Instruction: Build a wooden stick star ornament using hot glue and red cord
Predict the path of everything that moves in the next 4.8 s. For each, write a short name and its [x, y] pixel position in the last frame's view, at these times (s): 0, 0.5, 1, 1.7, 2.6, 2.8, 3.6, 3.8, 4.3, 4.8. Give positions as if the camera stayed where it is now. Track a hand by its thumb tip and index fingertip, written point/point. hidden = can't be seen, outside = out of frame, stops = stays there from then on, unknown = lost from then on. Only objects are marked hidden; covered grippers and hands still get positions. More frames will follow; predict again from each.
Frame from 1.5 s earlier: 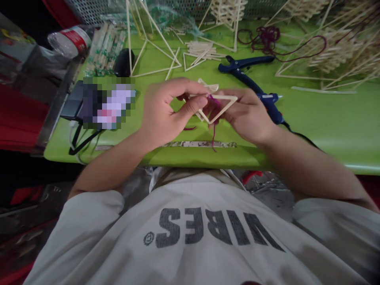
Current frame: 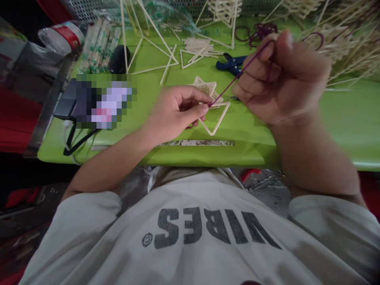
small wooden stick triangle: [213, 115] [212, 112] [213, 111] [199, 120] [198, 111] [194, 107] [196, 106] [198, 106] [192, 113] [193, 111]
short red cord: [239, 75] [213, 100] [212, 100] [212, 112] [207, 104] [207, 105] [206, 112] [203, 112] [201, 113] [204, 111]
left hand: [210, 107]/[210, 106] [210, 100]/[209, 105] [207, 104]/[209, 102] [213, 118]/[214, 106] [220, 101]/[207, 102] [216, 101]/[204, 99] [219, 105]/[201, 108] [221, 107]/[200, 109] [217, 114]/[195, 117] [220, 109]/[199, 112]
right hand: [268, 38]/[258, 60] [210, 108]/[209, 100] [206, 105]/[212, 104] [208, 123]/[208, 115] [205, 109]/[213, 109] [208, 106]/[215, 107] [207, 102]/[206, 109] [207, 104]/[204, 110] [203, 110]/[203, 114] [209, 109]/[203, 111]

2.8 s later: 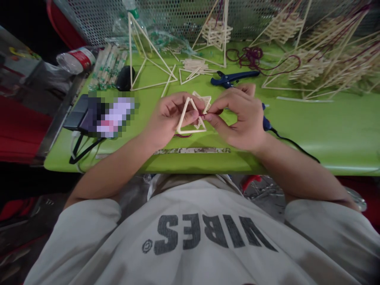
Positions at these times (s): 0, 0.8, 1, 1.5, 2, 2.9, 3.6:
small wooden stick triangle: [191, 119] [193, 117] [194, 118] [189, 124] [190, 122] [197, 130] [212, 111]
short red cord: [202, 117] [201, 122] [199, 123] [198, 124] [200, 122] hidden [201, 115]
left hand: [208, 114]/[199, 112] [212, 117]/[198, 119] [214, 119]/[196, 120] [211, 124]/[193, 127] [213, 121]/[196, 123] [205, 120]/[198, 126] [211, 118]/[204, 106]
right hand: [204, 117]/[210, 118] [203, 115]/[202, 120] [202, 116]/[200, 121] [199, 121]/[199, 125] [204, 120]/[199, 122] [205, 125]/[204, 130] [227, 99]/[214, 110]

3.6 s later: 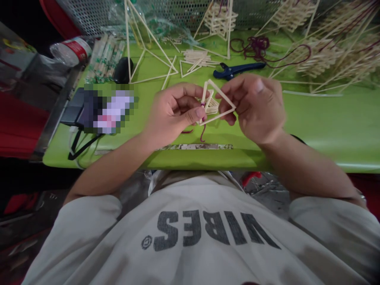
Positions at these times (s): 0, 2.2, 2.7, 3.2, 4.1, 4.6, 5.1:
small wooden stick triangle: [215, 105] [200, 83] [207, 97] [207, 97] [207, 95] stops
short red cord: [203, 109] [193, 91] [204, 107] [202, 107] [207, 104] stops
blue hot glue gun: hidden [340, 34] [287, 99] [264, 127] [256, 134] [252, 135] [250, 136]
left hand: [214, 112]/[206, 99] [207, 106]/[195, 113] [222, 120]/[202, 123] [217, 114]/[201, 122] [219, 114]/[204, 120] [219, 116]/[209, 120] [216, 117]/[208, 120]
right hand: [233, 90]/[217, 103] [228, 113]/[232, 85] unknown

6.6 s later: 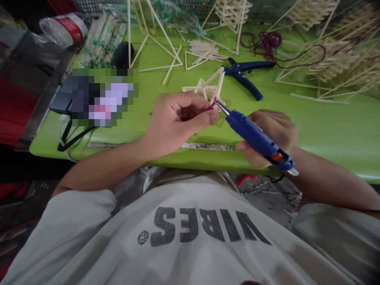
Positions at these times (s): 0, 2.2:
blue hot glue gun: [257, 139] [272, 126]
right hand: [230, 150]/[250, 140] [239, 140]/[238, 130]

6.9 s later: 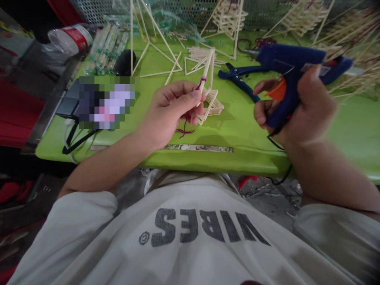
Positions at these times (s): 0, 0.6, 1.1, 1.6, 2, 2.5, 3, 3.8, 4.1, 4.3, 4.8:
small wooden stick triangle: [207, 76] [112, 12] [176, 47] [205, 72] [208, 84] [212, 122] [220, 117] [209, 93] [207, 98] [208, 100] [206, 102]
short red cord: [202, 82] [132, 73] [170, 84] [197, 75] [200, 85] [209, 115] [221, 104] [208, 98] [210, 106] [212, 109] [212, 112]
blue hot glue gun: hidden [285, 75] [269, 103] [278, 112] stops
left hand: [205, 83]/[202, 102] [109, 17]/[119, 33] [170, 48]/[170, 76] [199, 77]/[191, 100] [205, 88]/[196, 106] [212, 114]/[202, 123] [214, 112]/[204, 117] [186, 104]/[193, 93] [193, 108]/[192, 104] [196, 110]/[195, 106] [196, 113]/[198, 104]
right hand: [308, 57]/[270, 88] [276, 77]/[280, 79] [261, 101]/[265, 91] unknown

